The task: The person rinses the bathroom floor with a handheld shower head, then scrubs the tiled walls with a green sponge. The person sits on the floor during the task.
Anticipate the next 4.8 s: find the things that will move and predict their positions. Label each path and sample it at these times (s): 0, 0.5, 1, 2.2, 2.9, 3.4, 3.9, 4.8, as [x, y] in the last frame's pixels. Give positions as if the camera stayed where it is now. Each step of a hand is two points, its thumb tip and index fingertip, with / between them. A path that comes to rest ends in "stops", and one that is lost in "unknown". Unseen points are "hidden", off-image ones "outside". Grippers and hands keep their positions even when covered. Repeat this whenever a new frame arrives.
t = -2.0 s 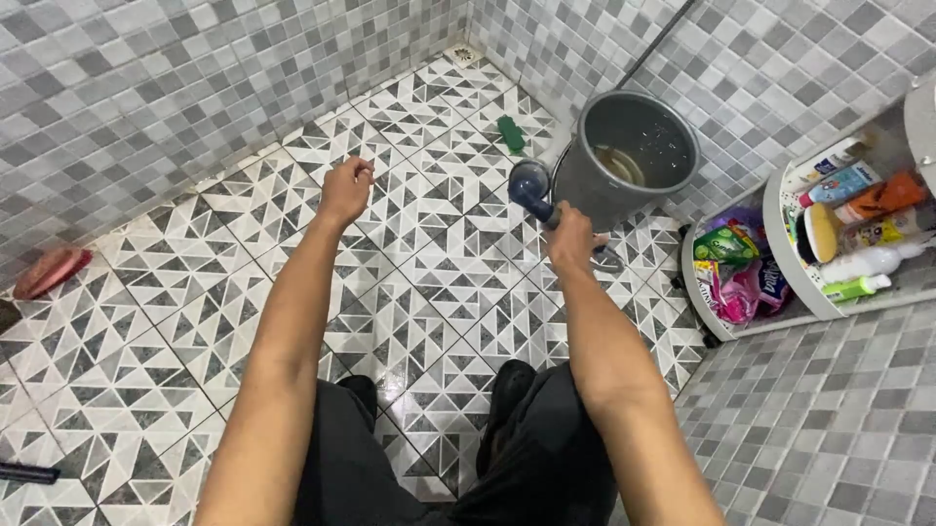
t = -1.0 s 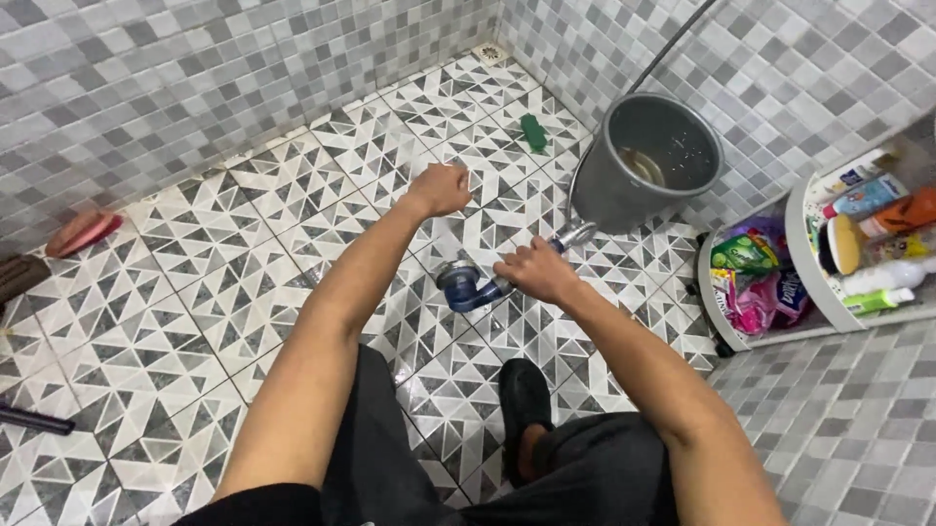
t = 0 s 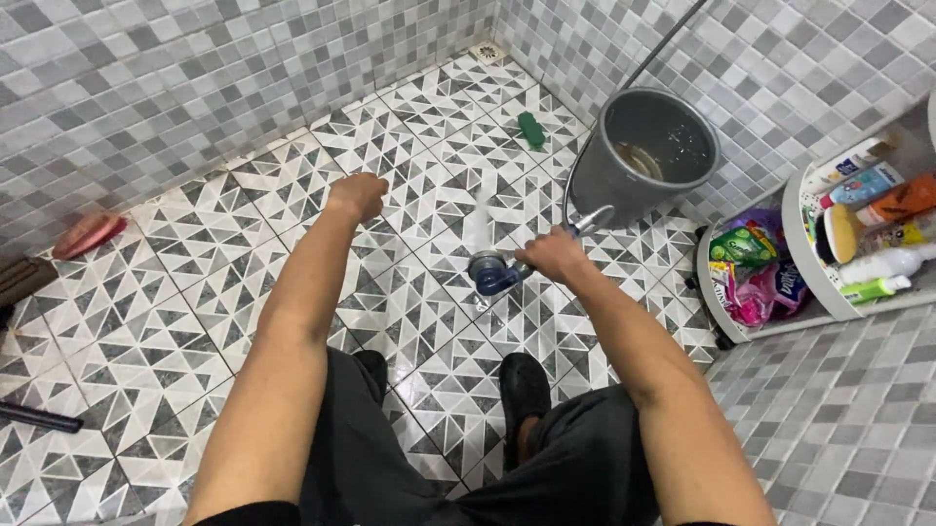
blue handheld shower head with hose: [493, 275] [506, 228] [495, 210] [371, 264] [344, 304] [334, 291] [355, 283] [450, 208]
left hand: [374, 202]/[382, 194] [374, 203]/[383, 196] [379, 203]/[386, 196] [301, 188]/[300, 191] [252, 210]/[256, 209] [265, 207]/[267, 206] [294, 195]/[299, 192] [399, 172]/[412, 159]
right hand: [539, 259]/[524, 261] [554, 233]/[540, 228] [543, 215]/[532, 212] [411, 236]/[409, 241] [360, 262]/[374, 262] [358, 252]/[368, 254] [383, 246]/[390, 247] [500, 214]/[487, 209]

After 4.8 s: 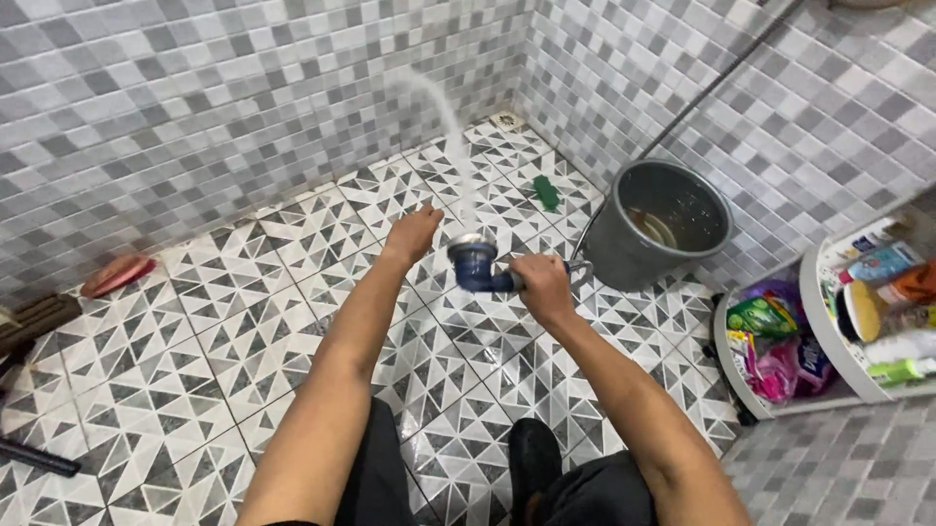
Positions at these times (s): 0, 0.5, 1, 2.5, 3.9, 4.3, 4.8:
blue handheld shower head with hose: [474, 267] [573, 207] [490, 304] [528, 212] [478, 162] [518, 101] [609, 122]
left hand: [425, 229]/[438, 217] [427, 227]/[438, 221] [460, 198]/[464, 200] [542, 221]/[511, 191] [496, 172]/[455, 144] [462, 145]/[461, 131] [412, 215]/[415, 207]
right hand: [522, 275]/[510, 270] [579, 249]/[584, 238] [531, 283]/[527, 287] [531, 268]/[536, 247] [509, 218]/[512, 186] [529, 164]/[530, 150] [586, 176]/[595, 167]

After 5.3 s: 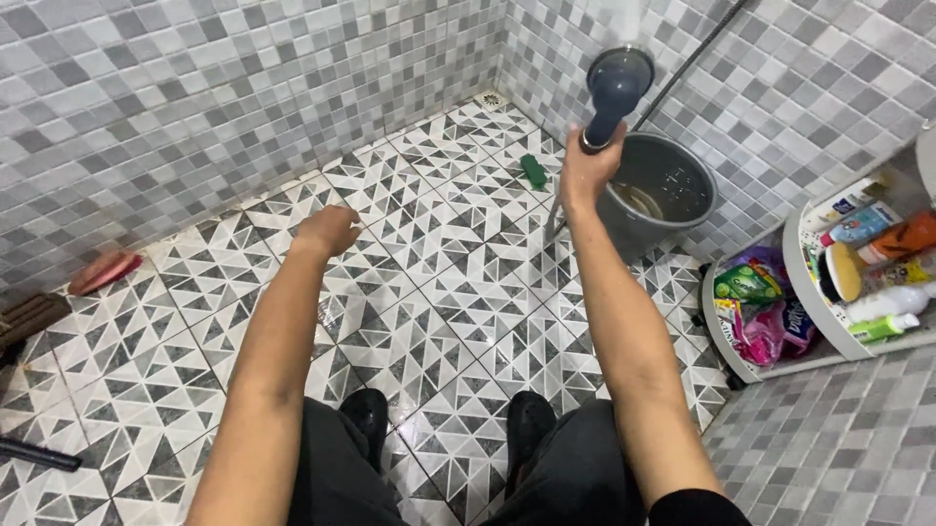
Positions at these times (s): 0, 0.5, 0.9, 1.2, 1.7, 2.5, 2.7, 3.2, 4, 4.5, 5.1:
blue handheld shower head with hose: [616, 89] [578, 87] [605, 110] [577, 110] [541, 115] [482, 136] [470, 138] [436, 134] [377, 149] [390, 147] [383, 181]
left hand: [357, 229]/[358, 222] [353, 233]/[356, 225] [355, 234]/[357, 227] [357, 234]/[359, 227] [349, 234]/[349, 228] [342, 235]/[342, 228] [338, 235]/[340, 228] [288, 255]/[288, 248] [243, 285]/[243, 282] [255, 279]/[253, 272] [257, 275]/[259, 268]
right hand: [570, 128]/[617, 122] [561, 119]/[569, 116] [566, 125]/[578, 125] [546, 128]/[559, 123] [517, 130]/[529, 121] [466, 155]/[472, 149] [455, 160]/[462, 152] [415, 156]/[422, 152] [361, 173]/[369, 166] [372, 169]/[381, 164] [379, 209]/[386, 200]

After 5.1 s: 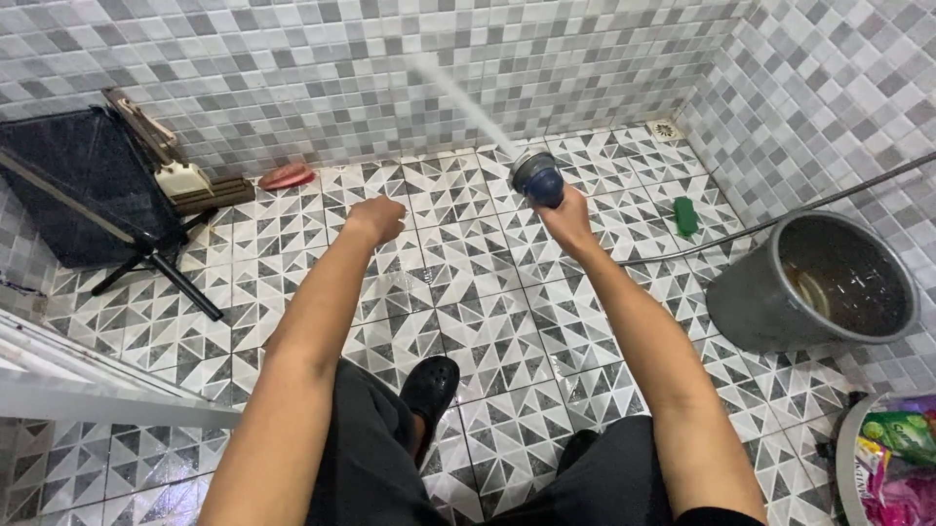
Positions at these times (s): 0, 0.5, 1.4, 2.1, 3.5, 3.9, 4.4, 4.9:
blue handheld shower head with hose: [540, 181] [536, 200] [640, 176] [744, 206] [693, 263] [779, 257] [735, 238] [724, 218]
left hand: [399, 226]/[402, 220] [402, 223]/[404, 217] [450, 223]/[450, 218] [473, 227]/[473, 222] [519, 229]/[518, 223] stops
right hand: [526, 206]/[535, 199] [528, 227]/[536, 217] [618, 188]/[631, 183] [712, 201]/[730, 207] [690, 282]/[696, 271] [751, 266]/[772, 267] [719, 250]/[732, 243] [702, 225]/[719, 217]

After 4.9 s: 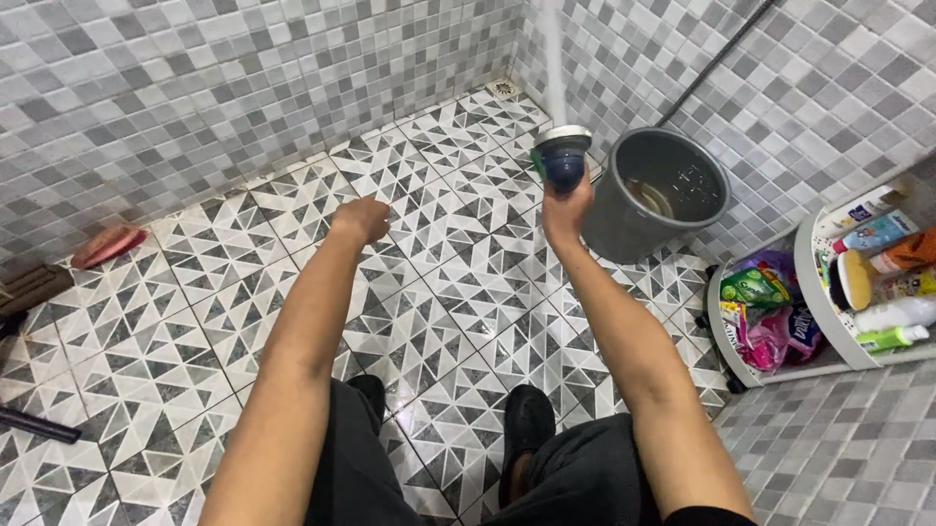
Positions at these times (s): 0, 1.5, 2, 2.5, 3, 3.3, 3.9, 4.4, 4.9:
blue handheld shower head with hose: [563, 161] [589, 132] [596, 123] [589, 120] [529, 131] [472, 157] [450, 141] [328, 287] [315, 403]
left hand: [382, 224]/[383, 220] [374, 224]/[373, 219] [362, 227]/[362, 221] [361, 228]/[362, 223] [356, 230]/[354, 226] [350, 229]/[349, 224] [311, 238]/[312, 235] [240, 233]/[256, 236] [262, 339]/[272, 347]
right hand: [548, 173]/[559, 162] [559, 134]/[607, 142] [565, 126]/[602, 126] [555, 123]/[590, 132] [504, 139]/[519, 133] [461, 165]/[472, 154] [432, 156]/[446, 149] [346, 305]/[336, 289] [323, 404]/[336, 395]

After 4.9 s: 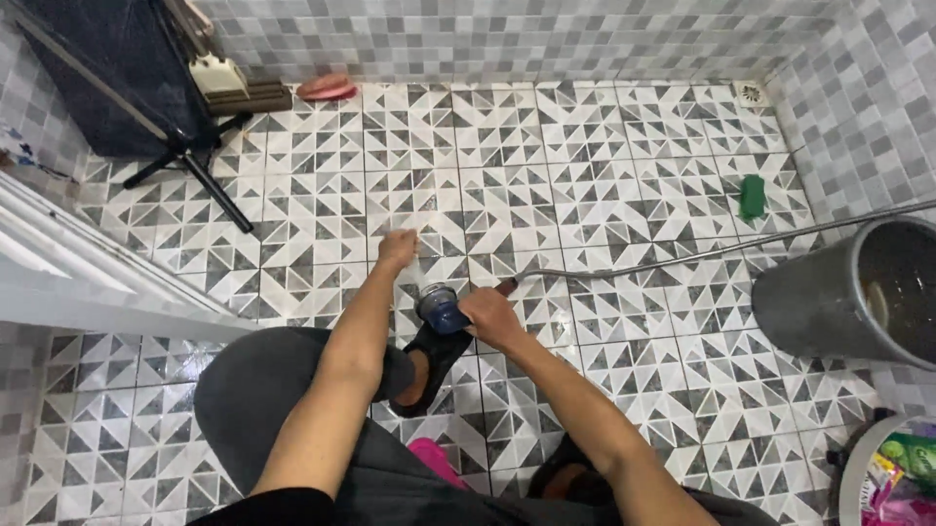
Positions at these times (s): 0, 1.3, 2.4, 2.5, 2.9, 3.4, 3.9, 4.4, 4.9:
blue handheld shower head with hose: [443, 311] [596, 269] [484, 304] [467, 311] [461, 298] [526, 257] [702, 292] [758, 463] [742, 516]
left hand: [418, 232]/[420, 243] [535, 241]/[531, 242] [464, 226]/[467, 228] [452, 226]/[454, 227] [451, 226]/[454, 229] [454, 220]/[461, 230] [520, 233]/[524, 245] [637, 293]/[630, 296] [645, 300]/[638, 303]
right hand: [449, 317]/[461, 314] [591, 290]/[602, 282] [494, 323]/[496, 301] [479, 332]/[481, 308] [472, 318]/[475, 294] [529, 279]/[537, 263] [679, 308]/[688, 310] [743, 441]/[734, 452] [735, 491]/[729, 484]

